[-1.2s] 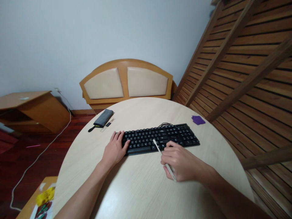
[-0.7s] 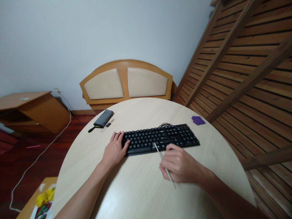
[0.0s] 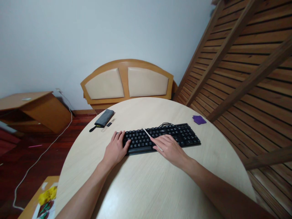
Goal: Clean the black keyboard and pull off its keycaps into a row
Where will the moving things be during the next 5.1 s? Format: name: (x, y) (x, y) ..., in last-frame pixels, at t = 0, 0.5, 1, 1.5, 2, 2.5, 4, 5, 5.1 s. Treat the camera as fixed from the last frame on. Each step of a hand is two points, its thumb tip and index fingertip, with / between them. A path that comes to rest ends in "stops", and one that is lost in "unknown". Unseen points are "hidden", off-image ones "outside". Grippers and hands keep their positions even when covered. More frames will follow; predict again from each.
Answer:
white toothbrush: (153, 140) (155, 145) (159, 152) (163, 162) (164, 169) (151, 141) (156, 149) (157, 142) (152, 141)
right hand: (154, 147)/(150, 139) (159, 151)/(153, 147) (163, 157)/(159, 157) (166, 167)/(166, 168) (167, 175)/(167, 177) (152, 148)/(148, 141) (160, 153)/(156, 153) (163, 147)/(156, 145) (157, 147)/(151, 142)

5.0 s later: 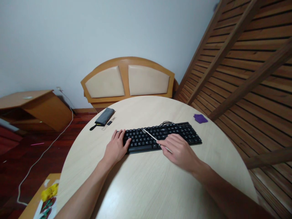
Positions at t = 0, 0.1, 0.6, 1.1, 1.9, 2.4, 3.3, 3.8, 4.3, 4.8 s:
white toothbrush: (157, 141) (153, 139) (149, 141) (151, 146) (159, 154) (152, 142) (156, 155) (154, 146) (146, 146) (149, 154)
right hand: (163, 146)/(156, 143) (157, 145)/(152, 140) (153, 146)/(147, 140) (155, 149)/(151, 149) (166, 161)/(166, 163) (157, 147)/(152, 143) (162, 160)/(160, 162) (158, 151)/(155, 152) (149, 152)/(146, 150) (152, 160)/(150, 162)

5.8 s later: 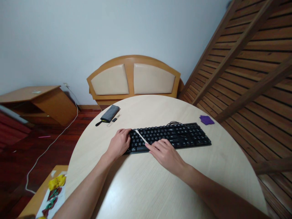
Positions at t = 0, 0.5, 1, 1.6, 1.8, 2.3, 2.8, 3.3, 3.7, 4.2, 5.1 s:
white toothbrush: (147, 143) (147, 148) (155, 158) (148, 155) (152, 158) (155, 142) (205, 119) (205, 125) stops
left hand: (129, 135)/(132, 130) (126, 136)/(132, 129) (126, 136)/(132, 130) (126, 136)/(132, 129) (125, 134)/(130, 129) (128, 132)/(128, 127) (133, 135)/(133, 129) (133, 135)/(133, 129) (119, 127)/(117, 125) (116, 128)/(114, 125) (118, 125)/(119, 128)
right hand: (151, 151)/(145, 144) (151, 158)/(146, 151) (157, 166)/(155, 164) (151, 166)/(147, 160) (154, 168)/(151, 164) (160, 150)/(153, 144) (211, 122)/(210, 121) (208, 128)/(208, 130) (206, 130)/(208, 132) (204, 124)/(203, 124) (195, 140)/(184, 128)

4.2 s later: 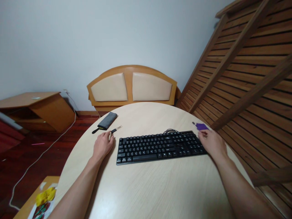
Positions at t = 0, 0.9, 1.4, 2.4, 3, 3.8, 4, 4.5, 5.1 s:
black keyboard: (162, 147) (164, 150) (171, 162) (178, 166) stops
black binder clip: (114, 131) (115, 132) (116, 130) (123, 135) (127, 135) (127, 138) (127, 138) (127, 142) (127, 139)
left hand: (113, 136)/(111, 132) (114, 132)/(115, 136) (120, 131)/(118, 133) (127, 138)/(125, 138) (129, 138)/(128, 142) (128, 140)/(129, 144) (128, 140)/(129, 145) (128, 144)/(129, 147) (128, 141)/(128, 146)
right hand: (199, 132)/(199, 132) (191, 149)/(180, 136) (199, 154)/(189, 146) (129, 149)/(128, 145) (131, 143)/(129, 146) (131, 145)/(131, 148) (132, 146)/(131, 148) (132, 149)/(130, 148) (131, 150)/(130, 148)

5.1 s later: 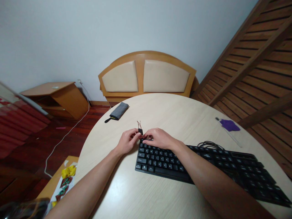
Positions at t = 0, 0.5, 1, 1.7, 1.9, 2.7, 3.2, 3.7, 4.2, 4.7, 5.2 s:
black binder clip: (141, 131) (139, 128) (139, 128) (137, 126) (138, 127) (142, 130) (143, 128) (150, 122) stops
black keycap: (142, 140) (143, 135) (144, 134) (144, 132) (145, 133) (146, 132) (142, 129) (140, 126) (138, 111) stops
left hand: (141, 134)/(141, 138) (140, 130)/(141, 134) (142, 131)/(142, 133) (141, 129)/(141, 131) (142, 130)/(142, 131) (144, 132)/(147, 131) (144, 132)/(146, 130) (139, 125)/(139, 122) (137, 111)/(138, 109) (137, 111)/(137, 109) (137, 112)/(136, 107)
right hand: (144, 142)/(143, 140) (145, 139)/(142, 137) (146, 135)/(143, 133) (145, 133)/(140, 131) (146, 132)/(140, 131) (144, 134)/(145, 131) (146, 133)/(142, 129) (148, 126)/(150, 122) stops

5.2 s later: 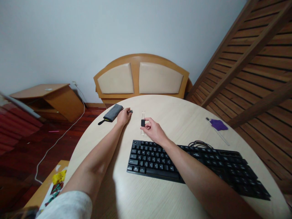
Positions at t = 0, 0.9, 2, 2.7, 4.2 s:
black binder clip: (143, 123) (148, 129) (146, 131) (145, 133) (146, 131)
left hand: (131, 113)/(131, 109) (140, 134)/(143, 134) (139, 139)/(141, 140) (140, 140)/(141, 141) (142, 143)/(143, 141)
right hand: (141, 128)/(142, 121) (145, 133)/(145, 127) (143, 133)/(143, 134) (142, 135)/(145, 139) (144, 134)/(145, 138)

